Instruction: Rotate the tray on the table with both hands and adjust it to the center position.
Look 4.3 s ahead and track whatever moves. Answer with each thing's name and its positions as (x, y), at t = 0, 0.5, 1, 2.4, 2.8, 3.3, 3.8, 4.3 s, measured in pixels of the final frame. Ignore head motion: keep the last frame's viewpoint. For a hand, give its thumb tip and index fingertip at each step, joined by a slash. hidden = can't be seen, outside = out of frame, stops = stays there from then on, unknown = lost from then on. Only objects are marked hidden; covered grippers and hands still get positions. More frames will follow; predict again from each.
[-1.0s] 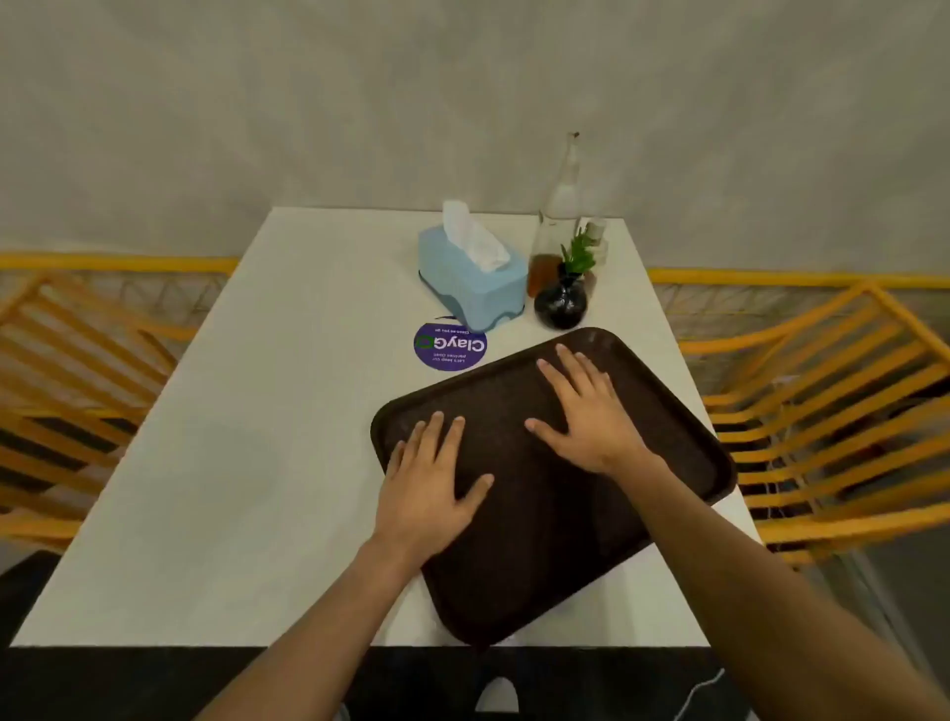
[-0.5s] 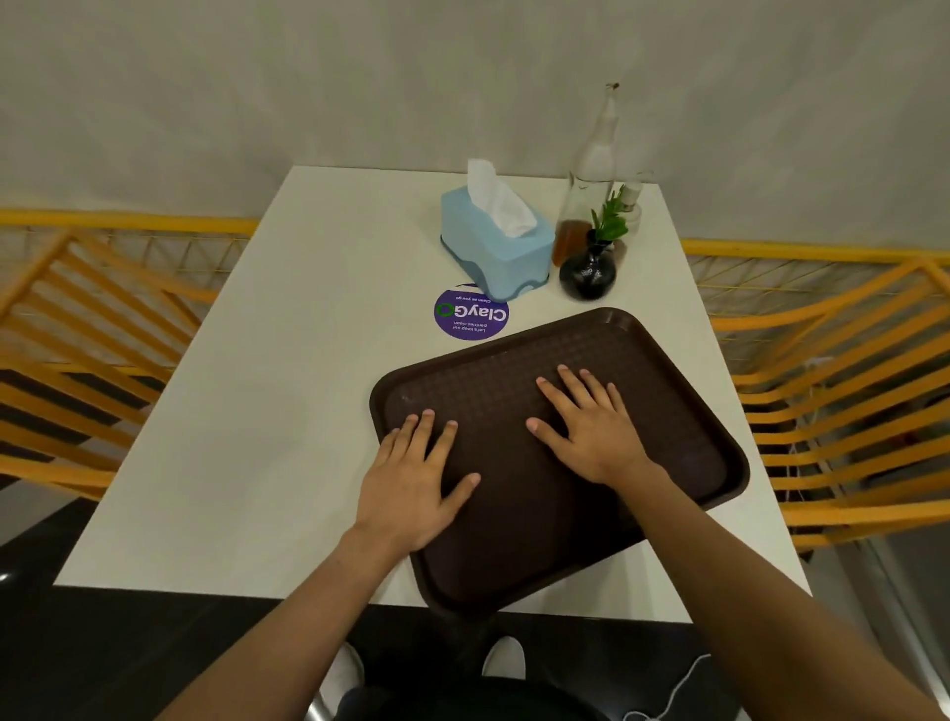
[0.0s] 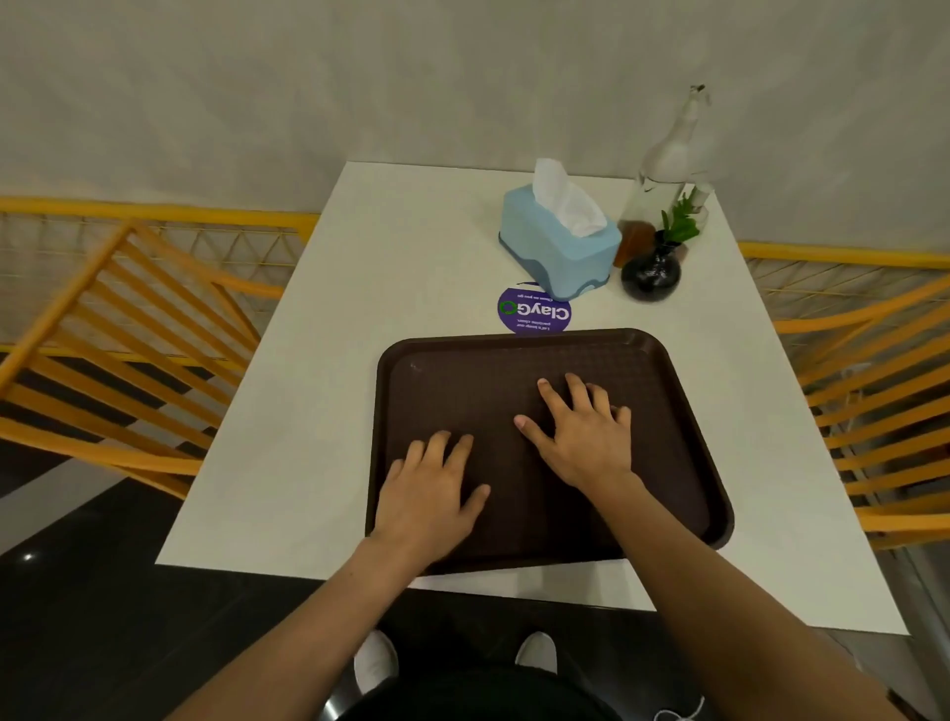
dark brown plastic tray: (534, 442) (455, 443) (414, 425) (353, 388) (354, 387) (377, 373) stops
left hand: (487, 483)/(467, 431) (413, 476)/(395, 419) (345, 433)/(339, 392) (262, 385)/(242, 347) (257, 400)/(242, 356) (280, 389)/(260, 346) stops
right hand: (521, 415)/(544, 380) (481, 425)/(487, 385) (435, 420)/(459, 381) (420, 394)/(449, 365) (430, 408)/(468, 378) (446, 401)/(487, 367) stops

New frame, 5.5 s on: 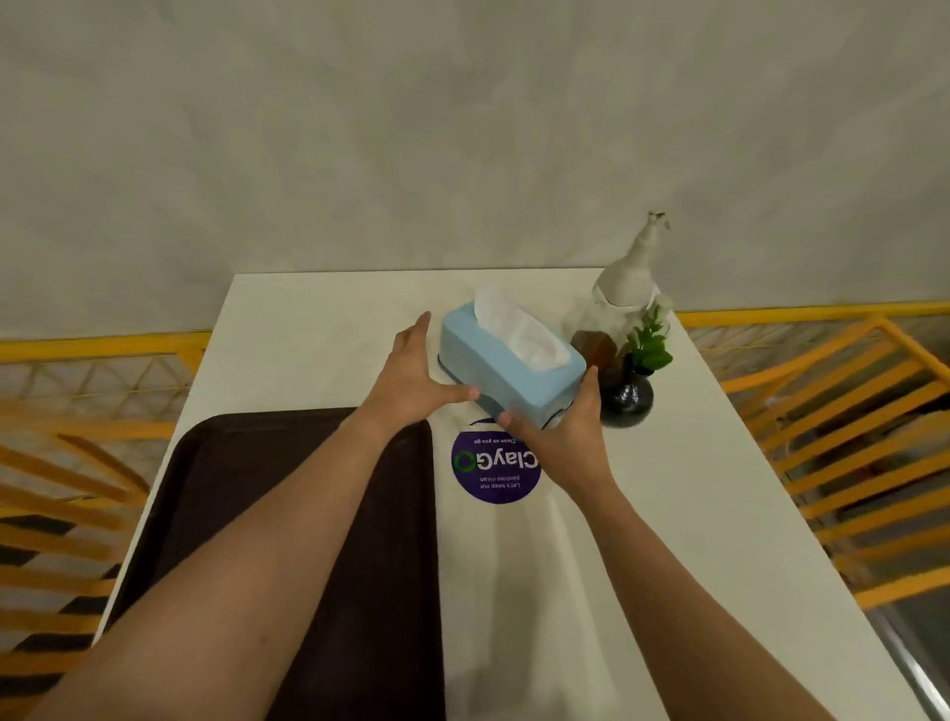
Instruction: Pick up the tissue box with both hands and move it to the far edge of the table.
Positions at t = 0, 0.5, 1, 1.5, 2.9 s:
light blue tissue box: (511, 361) (511, 361) (442, 333) (284, 322) (271, 273)
left hand: (480, 394)/(424, 314) (478, 389)/(461, 332) (422, 367)/(376, 314) (259, 363)/(210, 318) (239, 300)/(213, 274)
right hand: (498, 416)/(579, 361) (498, 417)/(564, 363) (449, 387)/(496, 315) (315, 378)/(334, 289) (296, 304)/(314, 243)

